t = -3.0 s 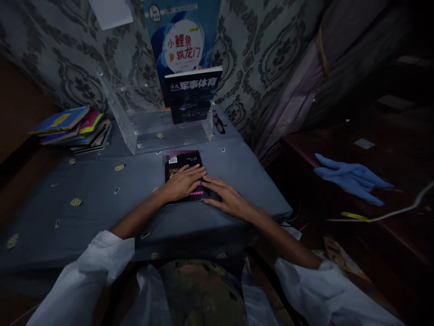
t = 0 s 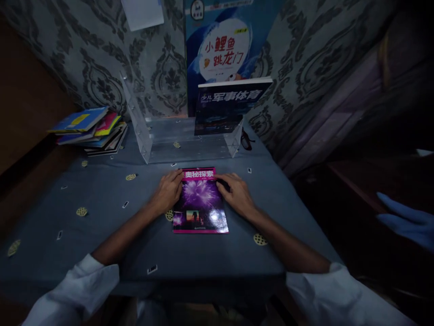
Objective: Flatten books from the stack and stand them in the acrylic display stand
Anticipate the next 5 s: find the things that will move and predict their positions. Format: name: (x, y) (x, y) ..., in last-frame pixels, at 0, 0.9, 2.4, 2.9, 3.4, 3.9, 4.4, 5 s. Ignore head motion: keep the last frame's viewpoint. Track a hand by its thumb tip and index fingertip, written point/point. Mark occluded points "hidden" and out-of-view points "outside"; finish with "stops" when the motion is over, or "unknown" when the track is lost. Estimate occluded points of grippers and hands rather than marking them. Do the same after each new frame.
left hand: (181, 182)/(187, 174) (206, 178)/(217, 172) (214, 246)/(230, 232) (209, 253)/(222, 235) (191, 252)/(202, 233) (188, 235)/(191, 217) (185, 197)/(188, 187) (185, 182)/(187, 174)
right hand: (217, 183)/(210, 178) (219, 184)/(210, 179) (235, 252)/(221, 240) (233, 254)/(221, 235) (232, 254)/(219, 236) (220, 237)/(210, 223) (207, 192)/(202, 181) (209, 183)/(203, 174)

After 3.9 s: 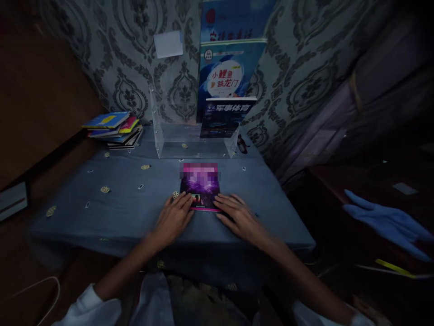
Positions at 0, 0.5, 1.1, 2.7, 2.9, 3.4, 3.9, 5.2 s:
left hand: (192, 210)/(195, 199) (191, 184)/(193, 177) (191, 173)/(193, 168) unknown
right hand: (217, 214)/(210, 203) (209, 182)/(205, 174) (211, 175)/(206, 169) unknown

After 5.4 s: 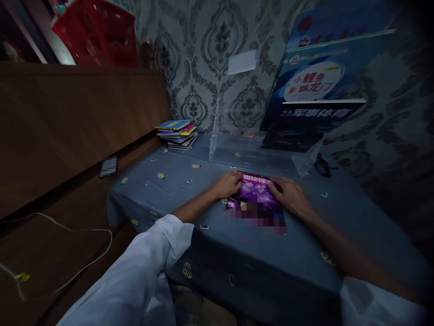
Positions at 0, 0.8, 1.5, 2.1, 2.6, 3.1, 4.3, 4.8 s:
left hand: (241, 183)/(244, 181) (240, 183)/(246, 178) (260, 187)/(269, 182) (265, 187)/(279, 184) (266, 189)/(281, 188) (272, 208)/(285, 207) (260, 190)/(263, 182) (272, 202)/(284, 199)
right hand: (269, 185)/(266, 181) (276, 185)/(271, 180) (286, 188)/(275, 179) (289, 186)/(278, 176) (288, 188)/(275, 177) (281, 188)/(273, 179) (277, 192)/(269, 183) (289, 217)/(273, 205)

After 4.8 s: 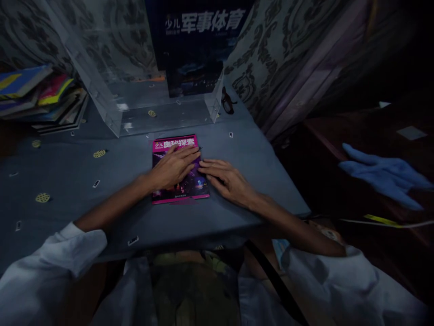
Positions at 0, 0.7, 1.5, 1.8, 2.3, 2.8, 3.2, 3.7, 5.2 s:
magenta and purple book: (178, 168) (178, 168) (178, 168) (178, 168) (178, 171) (180, 144) (183, 153) (188, 147) hidden
left hand: (192, 165)/(201, 155) (187, 214)/(199, 199) (160, 182)/(166, 168) (161, 156)/(160, 142) (158, 136)/(161, 145) (124, 98)/(165, 117) (148, 130)/(168, 139) (175, 159)/(181, 152) unknown
right hand: (207, 176)/(193, 171) (215, 209)/(200, 204) (201, 184)/(190, 177) (193, 165)/(185, 157) (196, 156)/(192, 140) (219, 110)/(189, 111) (214, 135)/(199, 120) (208, 145)/(199, 125) unknown

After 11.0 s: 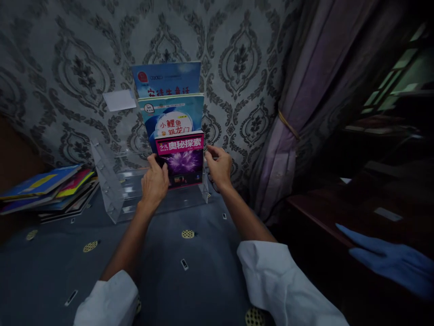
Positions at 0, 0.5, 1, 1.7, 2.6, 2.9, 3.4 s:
magenta and purple book: (182, 161) (184, 162) (191, 162) stops
blue book with yellow label: (42, 182) (42, 182) (42, 182) (30, 183) (34, 186) (36, 205) (60, 270)
left hand: (164, 164)/(156, 156) (167, 161)/(157, 151) (165, 155)/(150, 140) (56, 187)/(44, 181) (49, 194)/(45, 194) (42, 225)/(42, 213) (37, 286)/(47, 263)
right hand: (207, 152)/(203, 146) (210, 144)/(206, 141) (216, 135)/(208, 127) (118, 275)/(122, 282) (123, 268)/(122, 279) (123, 268)/(120, 277) (118, 269)/(115, 278)

